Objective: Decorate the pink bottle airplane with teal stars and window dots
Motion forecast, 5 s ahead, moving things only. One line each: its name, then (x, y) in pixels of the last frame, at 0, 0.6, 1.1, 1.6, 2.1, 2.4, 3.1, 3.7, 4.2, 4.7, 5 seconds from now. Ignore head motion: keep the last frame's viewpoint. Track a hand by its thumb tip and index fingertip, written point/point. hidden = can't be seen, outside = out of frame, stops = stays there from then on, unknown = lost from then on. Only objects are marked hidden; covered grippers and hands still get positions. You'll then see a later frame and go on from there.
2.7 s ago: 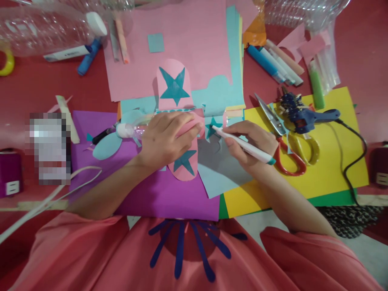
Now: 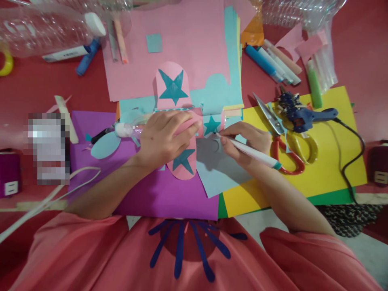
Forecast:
pink bottle airplane with teal stars: (176, 124) (176, 124) (176, 124) (176, 124) (176, 125) (176, 125) (176, 124) (176, 123) (179, 122) (199, 96) (208, 81)
white marker with teal end: (251, 151) (252, 152) (252, 152) (253, 152) (254, 152) (254, 152) (255, 151) (244, 129) (232, 130) (250, 113) (257, 106)
left hand: (183, 132)/(201, 127) (183, 132)/(200, 127) (184, 132)/(200, 128) (184, 133)/(200, 127) (185, 132)/(200, 128) (184, 132)/(200, 127) (183, 132)/(202, 127) (183, 130)/(201, 124) (186, 136)/(202, 131) (189, 132)/(196, 117) (190, 136)/(198, 118)
right hand: (219, 138)/(219, 142) (219, 138)/(220, 143) (220, 138)/(220, 142) (221, 138)/(221, 142) (221, 138)/(222, 144) (222, 138)/(222, 144) (222, 137)/(223, 143) (219, 137)/(225, 101) (214, 139)/(218, 110) (226, 125)/(240, 94) (232, 115)/(249, 82)

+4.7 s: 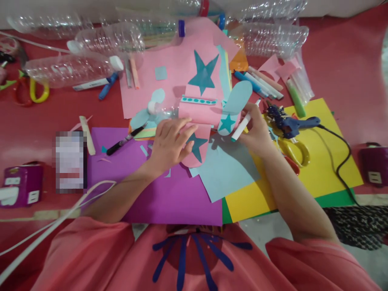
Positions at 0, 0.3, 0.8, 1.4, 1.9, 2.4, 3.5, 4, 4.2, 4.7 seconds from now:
pink bottle airplane with teal stars: (199, 112) (206, 99) (226, 47) (221, 62) stops
white marker with teal end: (244, 124) (249, 117) (261, 80) (216, 146) (224, 154) hidden (237, 154) stops
black pen: (126, 140) (126, 140) (126, 140) (126, 140) (126, 140) (115, 144) (111, 123) stops
left hand: (192, 141)/(197, 129) (192, 144)/(199, 129) (193, 143)/(199, 131) (177, 125)/(183, 122) (177, 149)/(177, 152) (154, 135)/(157, 130) (172, 119)/(178, 110) (178, 118)/(183, 107) (178, 117)/(182, 111) (179, 114)/(188, 112)
right hand: (224, 134)/(233, 108) (228, 126)/(240, 98) (248, 89)/(261, 68) (222, 148)/(214, 139) (218, 149)/(215, 153) (226, 145)/(217, 131) (189, 131)/(183, 117) (190, 121)/(186, 107) (192, 118)/(187, 108) (211, 110)/(200, 108)

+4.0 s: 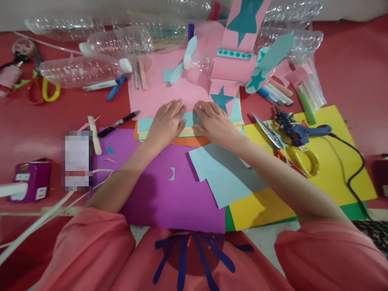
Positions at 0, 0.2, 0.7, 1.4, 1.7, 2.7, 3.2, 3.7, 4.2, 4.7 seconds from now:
white marker with teal end: (243, 159) (243, 159) (243, 159) (243, 159) (243, 159) (243, 156) (217, 156) (208, 159) (205, 161) (107, 125)
large pink paper sheet: (179, 82) (179, 81) (182, 87) (189, 112) (186, 115) stops
black pen: (119, 124) (119, 124) (119, 124) (119, 124) (121, 141) (128, 93) stops
left hand: (183, 120)/(189, 110) (184, 119)/(188, 113) (184, 117)/(194, 115) (185, 157)/(198, 159) (126, 153)/(137, 145) (160, 165)/(162, 163) (200, 155)/(196, 150) (206, 162)/(203, 153) (205, 165)/(203, 154) (117, 134)/(104, 118)
right hand: (196, 124)/(192, 109) (198, 121)/(193, 111) (218, 114)/(206, 111) (232, 111)/(224, 100) (241, 153)/(241, 146) (240, 159)/(237, 159) (218, 159)/(214, 157) (214, 163)/(206, 159) (206, 165)/(200, 164) (235, 144)/(222, 129)

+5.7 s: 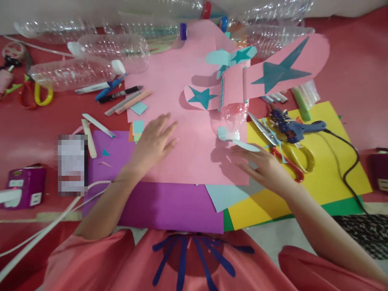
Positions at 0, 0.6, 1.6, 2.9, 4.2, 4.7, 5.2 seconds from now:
pink bottle airplane with teal stars: (233, 87) (211, 79) stops
large pink paper sheet: (193, 141) (193, 139) (205, 145) (200, 141) stops
left hand: (173, 138)/(177, 123) (176, 140)/(177, 124) (199, 185)/(207, 163) (169, 152)/(170, 155) (192, 165)/(194, 147) unknown
right hand: (235, 161)/(227, 156) (217, 132)/(213, 112) (225, 140)/(223, 119) (222, 171)/(203, 164) (212, 160)/(206, 149) stops

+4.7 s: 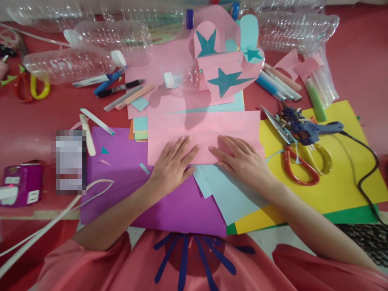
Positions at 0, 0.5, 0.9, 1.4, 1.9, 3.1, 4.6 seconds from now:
right hand: (217, 162)/(210, 150) (217, 163)/(209, 150) (218, 163)/(210, 152) (208, 178)/(198, 167) (209, 171)/(202, 156) (206, 176)/(198, 163) (237, 181)/(234, 166)

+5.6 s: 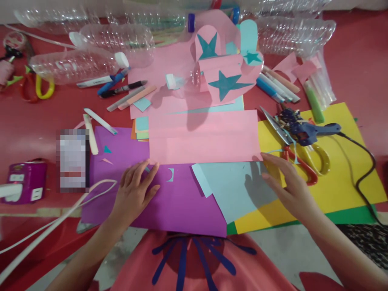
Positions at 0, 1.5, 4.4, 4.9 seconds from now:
large pink paper sheet: (204, 137) (156, 88) (202, 88) (199, 87)
left hand: (155, 184)/(159, 164) (152, 116)/(151, 118) (174, 121)/(171, 125) (174, 119)/(170, 124)
right hand: (262, 174)/(259, 157) (281, 92)/(261, 78) (238, 113)/(232, 112) (239, 112)/(237, 107)

